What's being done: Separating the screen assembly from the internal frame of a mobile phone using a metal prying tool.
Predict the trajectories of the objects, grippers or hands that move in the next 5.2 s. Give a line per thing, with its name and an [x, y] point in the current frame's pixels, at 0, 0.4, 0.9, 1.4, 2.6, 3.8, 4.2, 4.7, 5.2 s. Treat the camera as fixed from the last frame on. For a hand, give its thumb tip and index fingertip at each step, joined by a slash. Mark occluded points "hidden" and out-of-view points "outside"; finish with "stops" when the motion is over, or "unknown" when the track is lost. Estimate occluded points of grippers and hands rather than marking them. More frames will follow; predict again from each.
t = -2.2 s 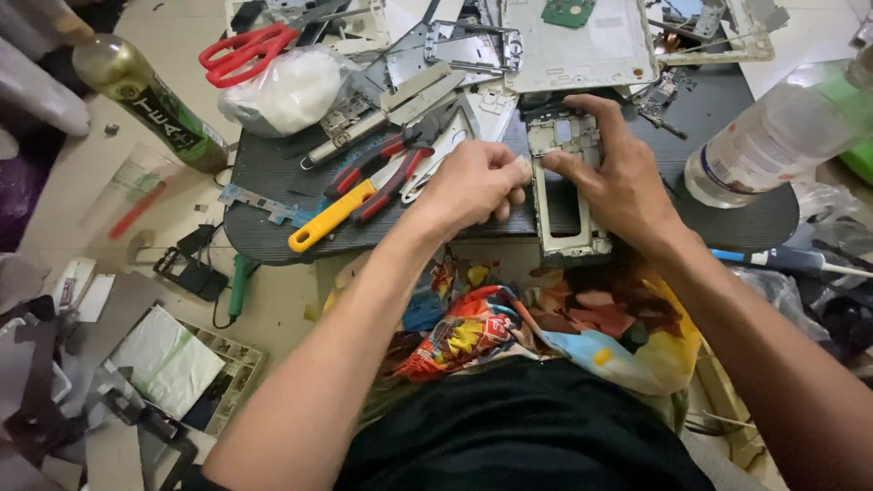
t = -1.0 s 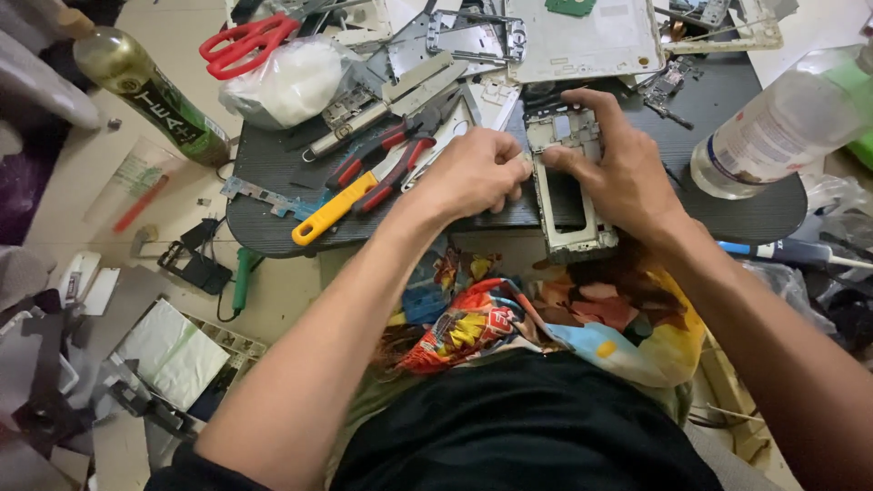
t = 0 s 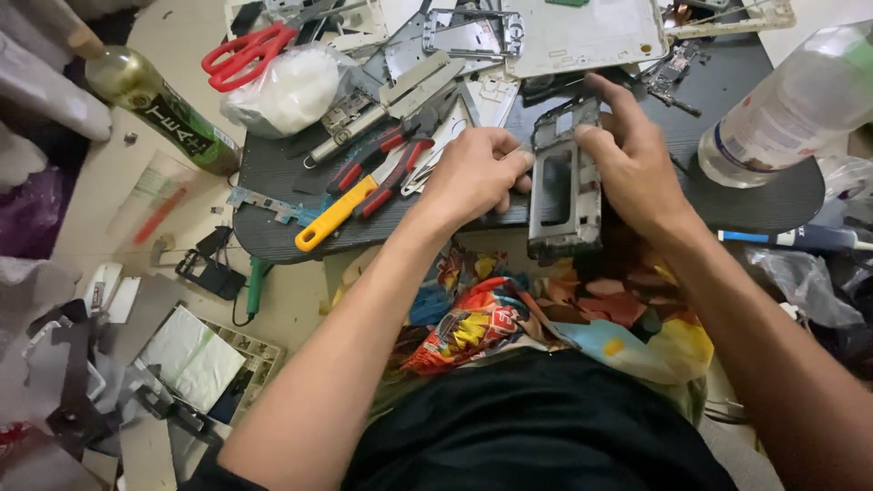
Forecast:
metal phone frame: [565, 177] [589, 147] [596, 147] [595, 142] [560, 137] [554, 128] [550, 126] [550, 127] [541, 133]
slim metal prying tool: hidden hidden hidden hidden hidden [472, 100] [473, 135] [479, 112] [477, 132]
double-edge razor blade: [519, 146] [514, 136] [521, 136] [518, 138] [515, 169] stops
left hand: [526, 156]/[528, 167] [521, 138]/[522, 153] [520, 144]/[524, 141] [519, 148]/[526, 144] [512, 117]/[513, 85] [448, 121]/[448, 90] [468, 151]/[457, 133] [473, 139]/[481, 96] [478, 139]/[470, 140]
right hand: [581, 124]/[584, 72] [588, 110]/[574, 95] [581, 105]/[561, 88] [583, 105]/[562, 93] [545, 191]/[561, 110] [557, 142]/[560, 127] [556, 148]/[559, 129] [555, 151]/[559, 129] [538, 165]/[569, 167]

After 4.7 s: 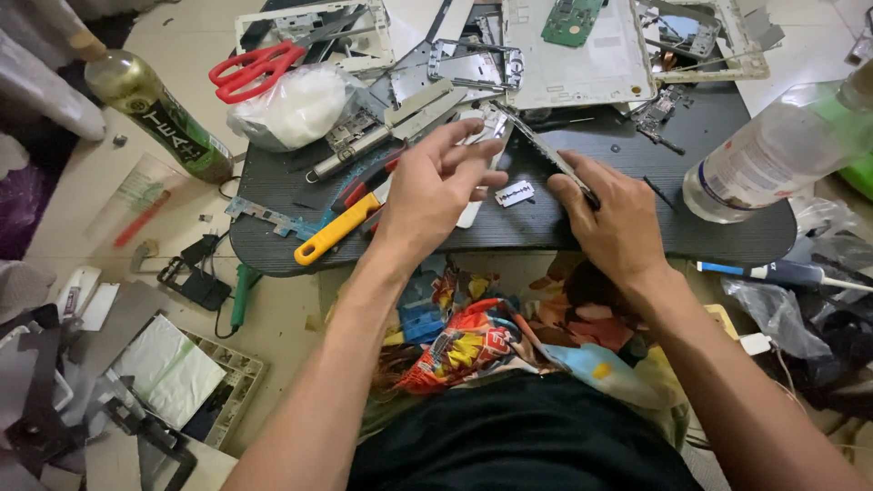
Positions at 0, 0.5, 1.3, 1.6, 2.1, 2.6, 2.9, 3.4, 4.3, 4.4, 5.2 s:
metal phone frame: [548, 155] [539, 160] stops
slim metal prying tool: [484, 138] [480, 156] [493, 153] [495, 152] [499, 153] [492, 152] [495, 150] [494, 152] [523, 160] [518, 152] [501, 145]
left hand: [478, 163]/[486, 122] [481, 163]/[473, 163] [499, 170]/[493, 188] [500, 166]/[493, 186] [495, 168]/[490, 186] [491, 167]/[499, 181] [495, 164]/[496, 179] [500, 174]/[491, 189] [536, 158]/[537, 184] [527, 163]/[521, 187] [500, 161]/[500, 164]
right hand: [553, 178]/[556, 157] [536, 191]/[564, 194] [532, 197]/[563, 204] [536, 193]/[566, 208] [535, 192]/[566, 206] [537, 190]/[569, 207] [537, 190]/[567, 206] [527, 197]/[559, 208] [537, 191]/[571, 207] stops

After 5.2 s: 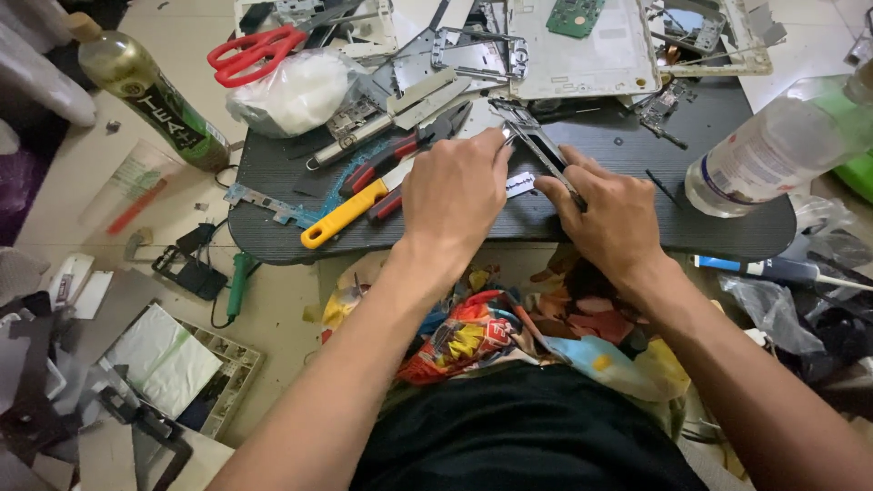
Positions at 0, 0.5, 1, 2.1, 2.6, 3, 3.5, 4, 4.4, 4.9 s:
slim metal prying tool: [507, 135] [506, 135] [503, 141] [506, 159] [512, 157] [509, 163] [512, 153] [513, 166] stops
left hand: [506, 151]/[505, 154] [506, 165]/[503, 168] [500, 146]/[500, 148] [497, 143]/[501, 147] [497, 165]/[500, 170] [492, 149]/[496, 162] [505, 144]/[503, 154] [495, 149]/[498, 154] [498, 156]/[503, 161] [489, 156]/[490, 163]

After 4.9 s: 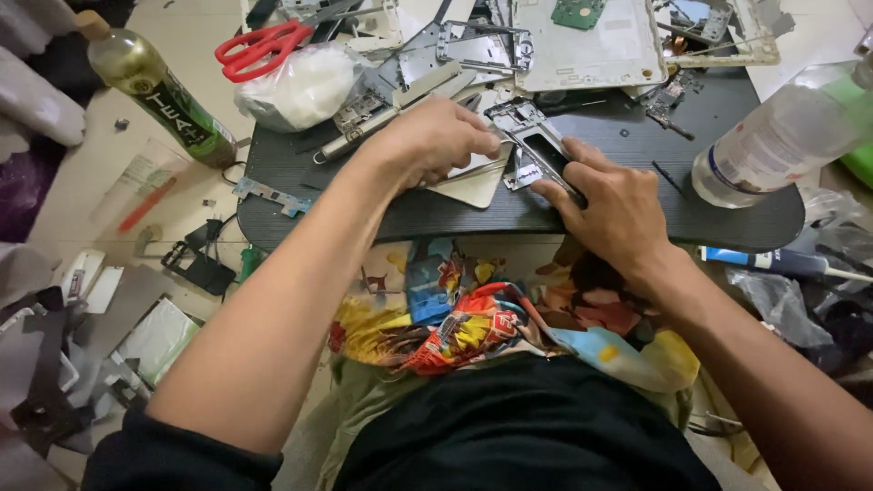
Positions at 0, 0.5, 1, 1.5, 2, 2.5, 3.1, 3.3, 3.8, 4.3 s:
metal phone frame: [539, 147] [539, 148] [546, 144] [552, 139] [553, 139] [542, 150] [539, 149] [541, 150] [551, 144] [584, 124]
slim metal prying tool: [516, 154] [518, 158] [520, 149] [519, 148] [521, 150] [523, 153] [529, 153] [538, 160] [529, 135] [543, 145]
left hand: [494, 147]/[495, 154] [498, 166]/[504, 166] [511, 135]/[511, 156] [511, 133]/[514, 145] [516, 135]/[521, 143] [512, 146]/[506, 156] [505, 150]/[506, 152] [503, 163]/[507, 158] [510, 136]/[508, 152] [513, 130]/[513, 115]
right hand: [537, 184]/[573, 195] [538, 186]/[570, 196] [546, 175]/[580, 193] [554, 161]/[574, 179] [551, 163]/[578, 184] [544, 181]/[575, 193] [538, 185]/[572, 196] [538, 187]/[571, 197] [547, 172]/[574, 184] [588, 148]/[592, 129]

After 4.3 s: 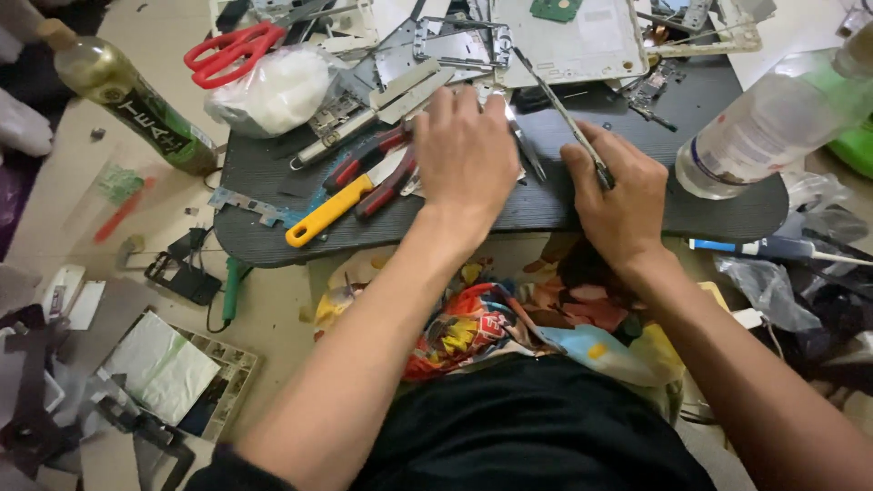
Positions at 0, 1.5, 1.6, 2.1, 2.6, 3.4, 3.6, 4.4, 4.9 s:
metal phone frame: [563, 119] [533, 146] [532, 145] stops
slim metal prying tool: [524, 140] [452, 123] [452, 123] [454, 137] [475, 133] [459, 129] [456, 126] [443, 122] [442, 120]
left hand: [493, 127]/[492, 111] [491, 128]/[470, 114] [492, 132]/[472, 119] [497, 132]/[494, 127] [496, 133]/[493, 133] [496, 134]/[493, 133] [490, 126]/[492, 130] stops
right hand: [568, 144]/[572, 124] [530, 167]/[567, 199] [530, 168]/[569, 201] [527, 172]/[564, 200] stops

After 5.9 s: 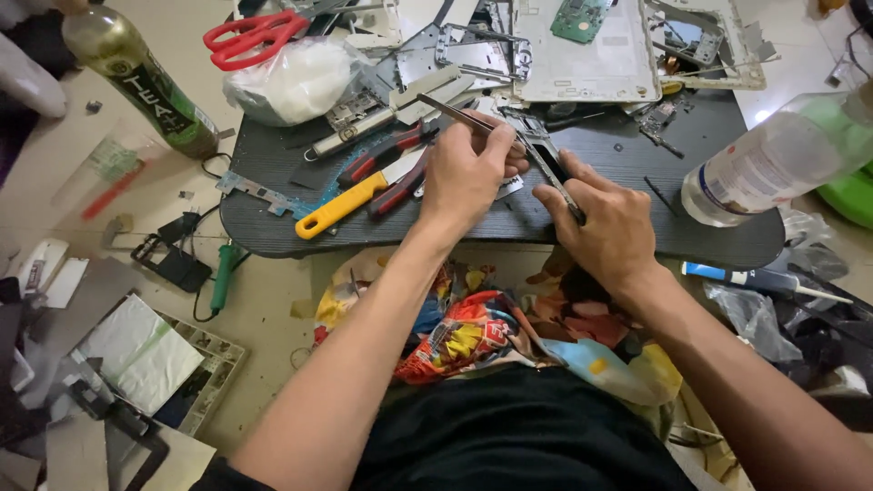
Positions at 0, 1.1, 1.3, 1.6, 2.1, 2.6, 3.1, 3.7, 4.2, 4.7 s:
slim metal prying tool: [461, 116] [463, 116] [461, 118] [463, 117] [487, 133] [505, 156] [524, 180] [483, 147] [511, 169] [492, 153]
left hand: [516, 131]/[517, 143] [517, 134]/[520, 146] [505, 128]/[513, 142] [508, 129]/[517, 145] [519, 137]/[519, 136] [538, 148]/[539, 145] [537, 159]/[538, 158] [527, 141]/[523, 141] [534, 157]/[534, 154] [530, 149]/[528, 144]

